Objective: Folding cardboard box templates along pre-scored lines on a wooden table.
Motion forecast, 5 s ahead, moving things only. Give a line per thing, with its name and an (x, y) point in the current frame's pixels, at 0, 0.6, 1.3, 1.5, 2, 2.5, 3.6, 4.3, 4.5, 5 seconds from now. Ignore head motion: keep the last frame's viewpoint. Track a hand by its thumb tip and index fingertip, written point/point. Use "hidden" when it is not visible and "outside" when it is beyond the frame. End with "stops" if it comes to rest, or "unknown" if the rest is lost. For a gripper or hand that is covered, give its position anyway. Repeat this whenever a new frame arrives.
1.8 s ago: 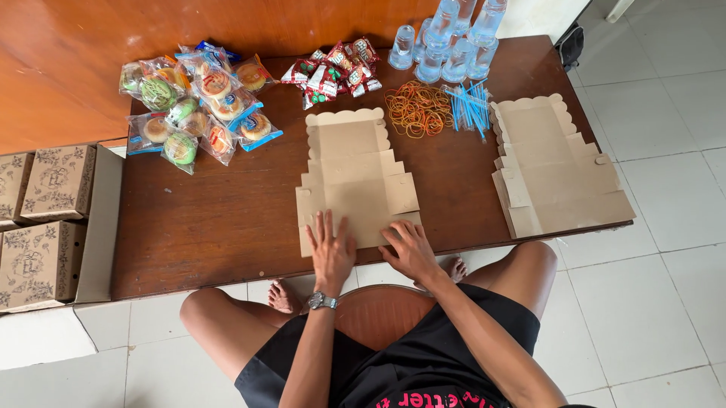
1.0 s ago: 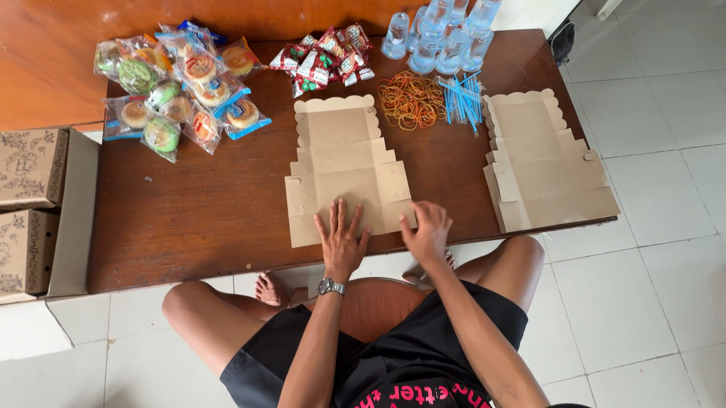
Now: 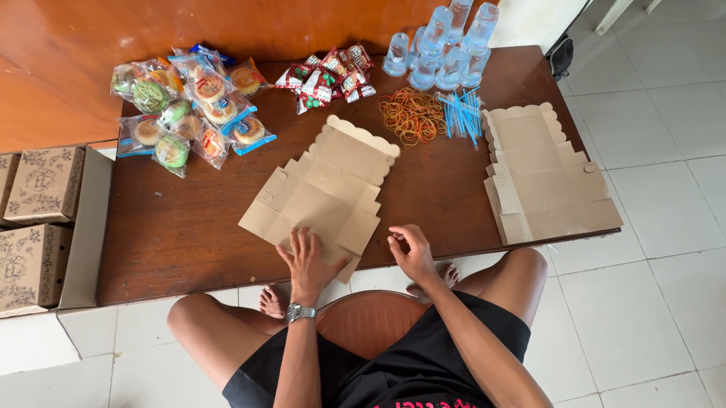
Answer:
brown cardboard box template: (327, 194) (343, 192) (386, 198) (386, 199) (384, 192) stops
left hand: (348, 260)/(321, 240) (329, 275)/(313, 241) (330, 267)/(327, 240) (328, 265)/(327, 236) (322, 238)/(320, 231) (327, 230)/(314, 228) (343, 230)/(330, 230) (342, 230)/(331, 232) (339, 230)/(331, 232) (329, 233)/(328, 236)
right hand: (390, 237)/(390, 228) (396, 231)/(400, 218) (420, 228)/(430, 225) (372, 256)/(378, 229) (378, 243)/(375, 231) (382, 236)/(380, 223) (372, 250)/(376, 233) stops

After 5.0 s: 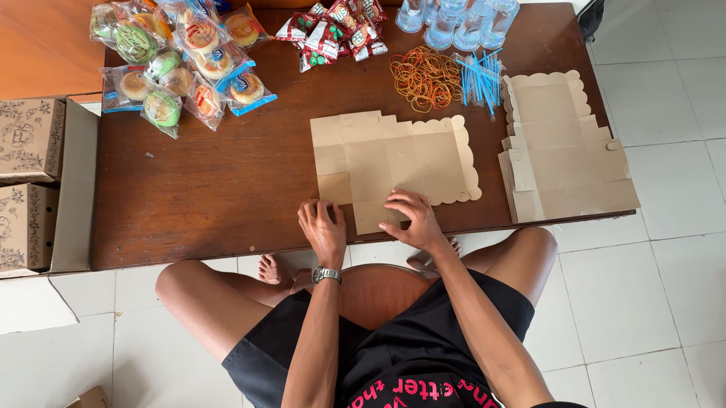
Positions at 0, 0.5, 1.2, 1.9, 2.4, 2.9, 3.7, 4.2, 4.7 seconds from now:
left hand: (333, 206)/(331, 208) (328, 204)/(326, 210) (323, 208)/(324, 205) (338, 203)/(342, 183) (344, 208)/(343, 190) (345, 210)/(344, 188) (351, 211)/(346, 190) (358, 198)/(346, 192) (355, 199)/(345, 192)
right hand: (379, 225)/(384, 207) (379, 224)/(383, 207) (379, 226)/(383, 208) (379, 225)/(383, 209) (379, 225)/(384, 209) (377, 234)/(382, 208) (386, 201)/(388, 190) (384, 185)/(396, 169) (368, 220)/(373, 197)

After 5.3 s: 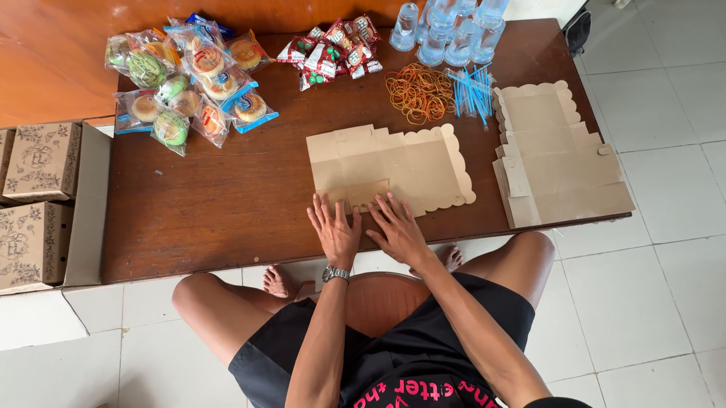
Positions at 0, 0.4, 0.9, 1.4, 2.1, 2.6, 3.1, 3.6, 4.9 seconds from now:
left hand: (355, 209)/(343, 202) (370, 215)/(367, 203) (369, 213)/(362, 204) (388, 234)/(372, 212) (374, 235)/(360, 218) (374, 235)/(359, 217) (360, 229)/(348, 215) (352, 230)/(340, 215) (356, 233)/(358, 215)
right hand: (364, 232)/(368, 205) (388, 218)/(390, 198) (386, 219)/(387, 208) (388, 221)/(386, 207) (388, 220)/(385, 207) (388, 219)/(385, 207) (389, 220)/(386, 207) (386, 219)/(386, 206) (360, 236)/(357, 216)

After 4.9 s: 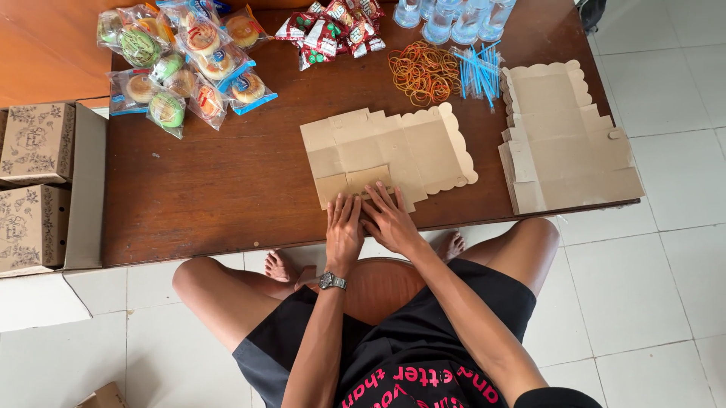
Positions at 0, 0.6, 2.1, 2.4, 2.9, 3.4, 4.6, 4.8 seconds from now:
brown cardboard box template: (385, 155) (377, 158) (371, 159) stops
left hand: (357, 218)/(360, 200) (349, 213)/(340, 194) (372, 219)/(375, 210) (376, 216)/(379, 196) (377, 216)/(375, 194) (393, 215)/(389, 194) (375, 215)/(375, 197) (376, 216)/(375, 197)
right hand: (361, 221)/(358, 200) (411, 214)/(412, 193) (406, 194)/(410, 191) (410, 197)/(411, 189) (393, 208)/(393, 196) (394, 208)/(392, 195) (393, 213)/(393, 191) (394, 213)/(397, 191)

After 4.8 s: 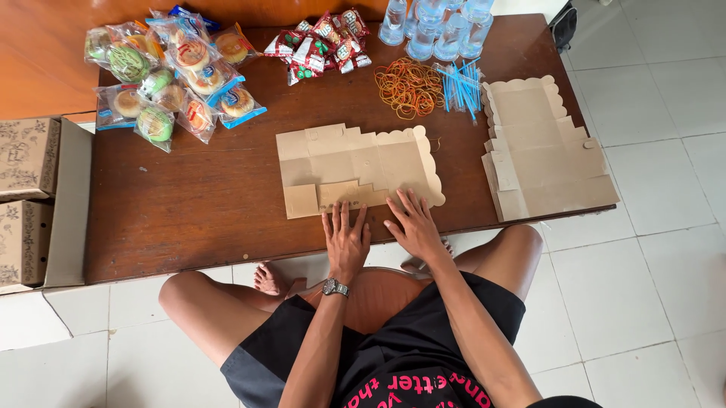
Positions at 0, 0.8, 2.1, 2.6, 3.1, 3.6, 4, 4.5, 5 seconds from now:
brown cardboard box template: (356, 170) (334, 172) stops
left hand: (366, 225)/(365, 206) (364, 225)/(366, 212) (362, 229)/(370, 209) (383, 206)/(368, 207) (374, 206)/(364, 208) (363, 208)/(361, 206) stops
right hand: (384, 222)/(386, 200) (392, 221)/(396, 196) (394, 200)/(403, 194) (394, 198)/(403, 198) (393, 198)/(402, 199) (391, 199)/(402, 200) (385, 204)/(401, 200) (404, 204)/(403, 197) (414, 219)/(404, 205)

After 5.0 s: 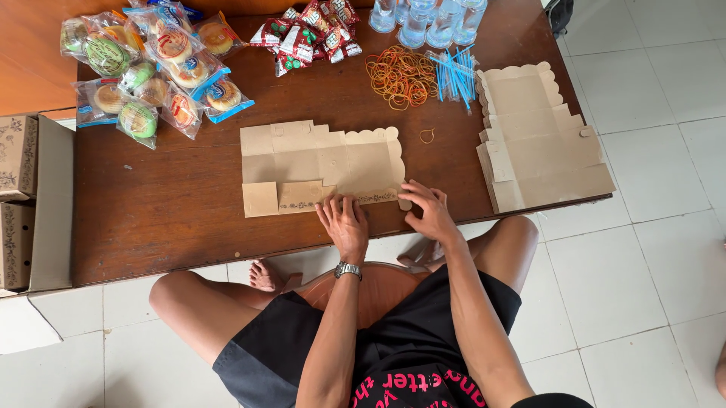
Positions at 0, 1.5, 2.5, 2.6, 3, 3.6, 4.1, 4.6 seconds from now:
brown cardboard box template: (322, 169) (320, 168) (320, 170) (323, 170) (337, 167) (344, 162) (343, 158) (344, 156)
left hand: (355, 202)/(354, 201) (354, 203)/(353, 202) (356, 208)/(345, 210) (357, 210)/(346, 211) (349, 214)/(344, 215) (342, 213)/(343, 211) (335, 217)/(337, 213) (337, 242)/(330, 226)
right hand: (408, 213)/(398, 199) (399, 197)/(400, 192) (403, 203)/(400, 187) (408, 204)/(402, 185) (407, 211)/(399, 202) (397, 223)/(393, 208) (391, 227)/(386, 210) (382, 222)/(383, 207)

